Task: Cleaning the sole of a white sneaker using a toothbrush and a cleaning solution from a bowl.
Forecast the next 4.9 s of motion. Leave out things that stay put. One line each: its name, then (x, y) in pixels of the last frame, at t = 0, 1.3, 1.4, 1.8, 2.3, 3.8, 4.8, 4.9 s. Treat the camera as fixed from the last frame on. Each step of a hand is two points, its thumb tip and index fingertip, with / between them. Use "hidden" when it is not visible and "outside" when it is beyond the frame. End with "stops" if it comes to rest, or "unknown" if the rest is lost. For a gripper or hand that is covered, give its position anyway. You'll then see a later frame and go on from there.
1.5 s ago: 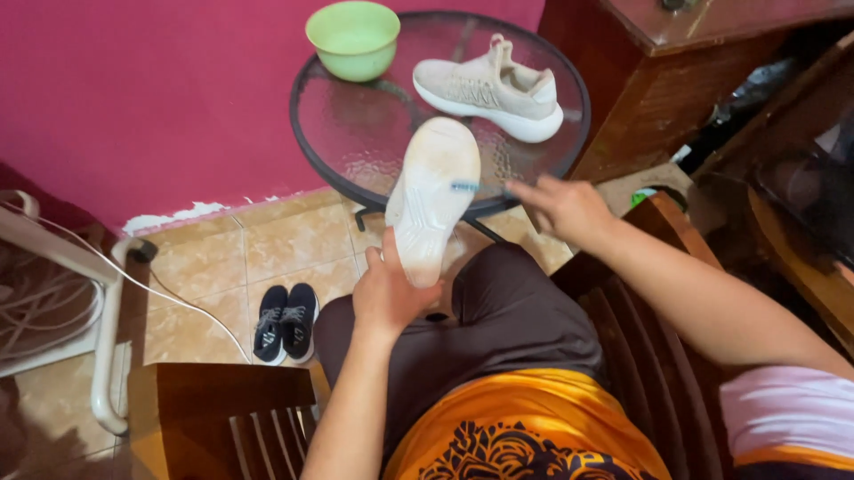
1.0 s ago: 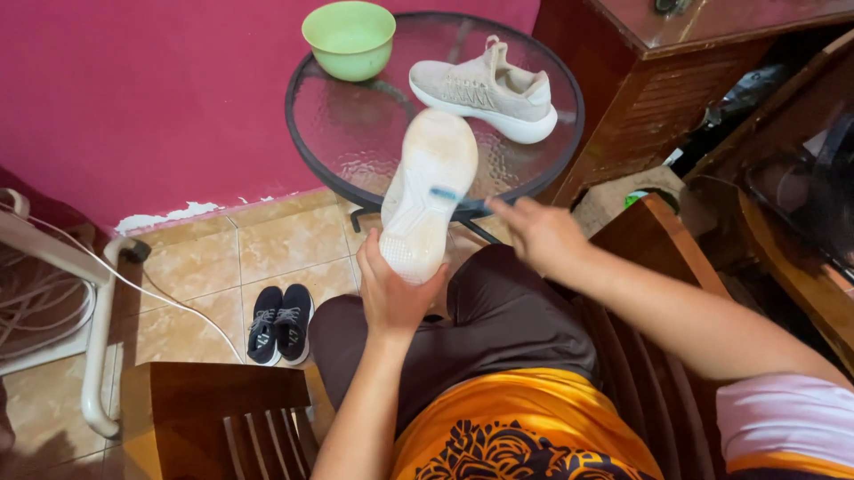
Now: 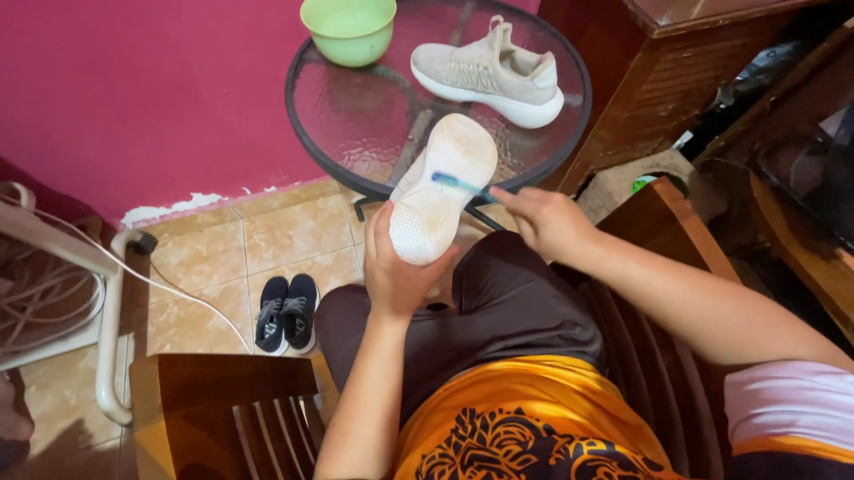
blue toothbrush: (471, 188) (479, 220) (491, 194) (478, 207) (452, 258) (491, 196) (513, 164) (512, 163)
left hand: (456, 248)/(389, 203) (454, 250)/(403, 203) (454, 250)/(404, 205) (455, 256)/(402, 213) (451, 261)/(403, 215) (452, 271)/(408, 231) stops
right hand: (517, 211)/(493, 195) (531, 234)/(502, 220) (537, 219)/(511, 201) (525, 232)/(497, 213) (510, 264)/(477, 250) (538, 214)/(512, 195) (555, 199)/(532, 173) (548, 203)/(527, 175)

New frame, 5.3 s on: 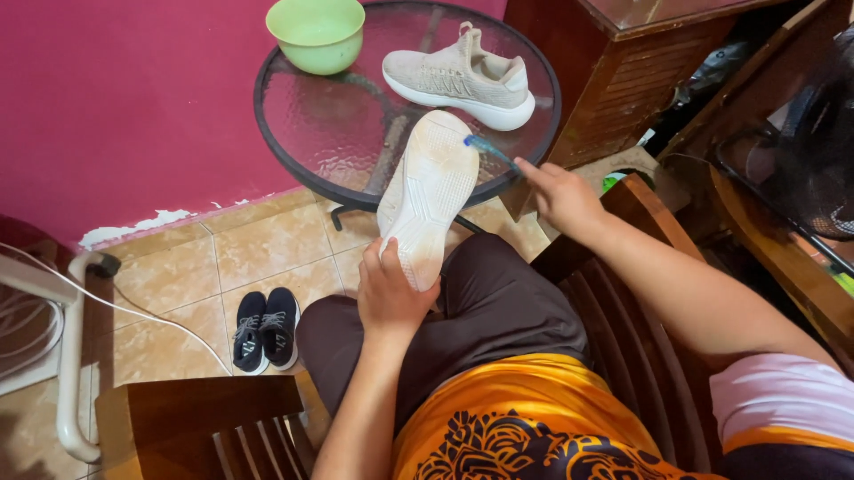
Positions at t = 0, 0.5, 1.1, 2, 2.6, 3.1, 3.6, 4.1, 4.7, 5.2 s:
blue toothbrush: (499, 155) (493, 156) (458, 200) (453, 168) (465, 130) (460, 214) (483, 152) (474, 167) (472, 151) (439, 179)
right hand: (535, 188)/(516, 165) (531, 195)/(511, 169) (512, 217)/(477, 197) (501, 182)/(476, 174) (501, 157)/(482, 140) (509, 223)/(476, 207) (524, 177)/(504, 163) (516, 198)/(493, 176) (513, 177)/(493, 158) (488, 194)/(462, 181)

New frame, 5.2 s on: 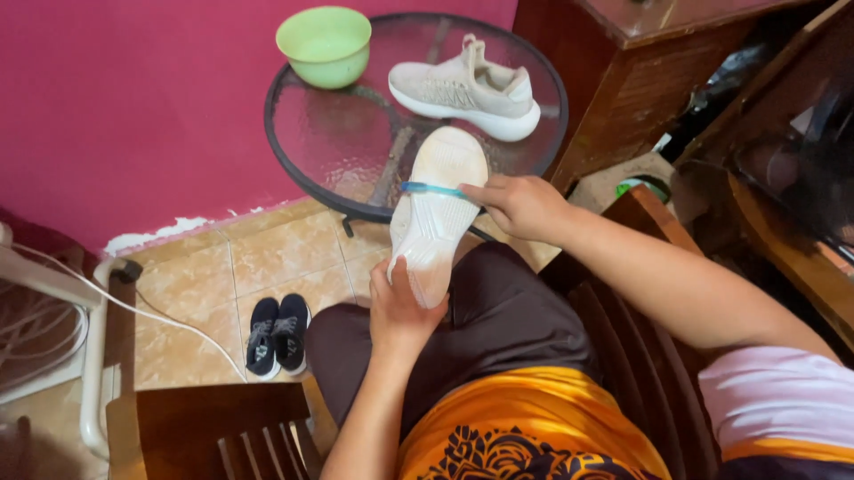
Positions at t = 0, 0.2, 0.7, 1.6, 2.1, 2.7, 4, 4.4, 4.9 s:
blue toothbrush: (442, 191) (475, 137) (481, 189) (492, 196) (457, 250) (457, 256) (461, 233) (460, 243) (486, 180)
left hand: (444, 298)/(401, 260) (442, 298)/(400, 255) (444, 282)/(398, 240) (455, 273)/(389, 234) (455, 274)/(390, 236) (454, 276)/(390, 239) (457, 284)/(397, 245) stops
right hand: (490, 205)/(464, 193) (510, 159)/(494, 152) (531, 206)/(505, 191) (532, 225)/(509, 202) (509, 267)/(481, 248) (512, 264)/(480, 250) (514, 244)/(483, 232) (509, 253)/(481, 242) (531, 199)/(507, 183)

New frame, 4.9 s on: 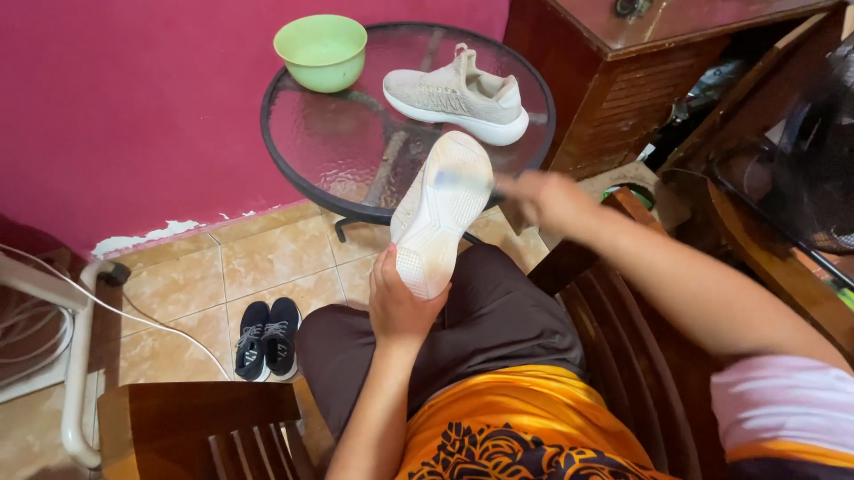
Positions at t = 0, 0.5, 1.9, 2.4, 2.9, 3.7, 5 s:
blue toothbrush: (476, 183) (491, 158) (450, 205) (482, 154) (459, 189) (465, 183) (475, 186)
right hand: (520, 202)/(497, 186) (526, 183)/(508, 166) (492, 212)/(471, 202) (516, 179)/(500, 165) (500, 205)/(481, 192) (506, 198)/(490, 188) (508, 207)/(490, 191)

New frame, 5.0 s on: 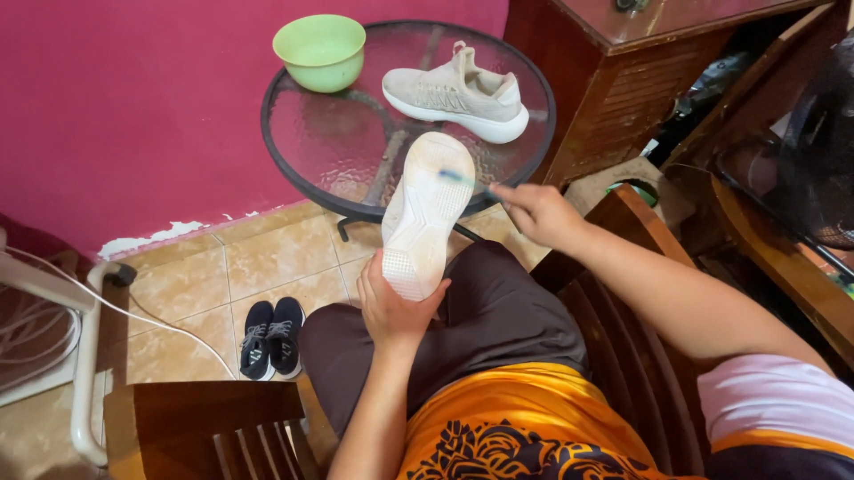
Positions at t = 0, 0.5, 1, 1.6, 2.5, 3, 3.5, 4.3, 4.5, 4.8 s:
white sneaker: (427, 215) (420, 214) (413, 214) (414, 213) (417, 215) (415, 218) (412, 222) (415, 224) (420, 227) (413, 219)
blue toothbrush: (475, 184) (480, 186) (485, 171) (464, 190) (433, 191) (447, 146) (441, 199) (420, 251) (444, 198) (420, 268)
left hand: (447, 278)/(379, 251) (439, 274)/(373, 252) (437, 278)/(368, 254) (432, 281)/(367, 254) (424, 285)/(366, 255) (428, 281)/(365, 257) (440, 286)/(371, 270) (443, 291)/(368, 263) (445, 291)/(373, 261) (437, 280)/(356, 252)
right hand: (508, 205)/(490, 189) (521, 201)/(498, 186) (524, 196)/(502, 179) (507, 214)/(481, 193) (475, 196)/(457, 191) (485, 164)/(473, 160) (490, 213)/(460, 200) (473, 266)/(441, 252) (492, 211)/(466, 203) (483, 267)/(444, 260)

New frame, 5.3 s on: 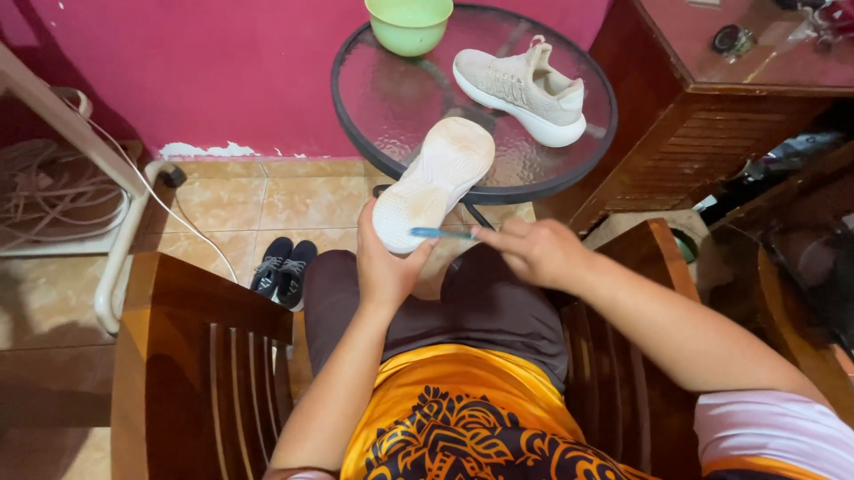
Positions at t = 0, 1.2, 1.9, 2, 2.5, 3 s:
white sneaker: (434, 184) (443, 197) (440, 180) (445, 181) (484, 182) (459, 136)
blue toothbrush: (448, 233) (507, 142) (450, 202) (505, 151) (543, 136) (500, 96)
left hand: (436, 242)/(372, 198) (440, 273)/(392, 228) (421, 252)/(437, 234) (421, 250)/(440, 234) (471, 277)/(479, 252) (478, 203)/(488, 164)
right hand: (505, 247)/(473, 230) (533, 177)/(519, 158) (506, 228)/(472, 202) (545, 187)/(532, 174) (518, 155)/(540, 134) (513, 123)/(510, 113)

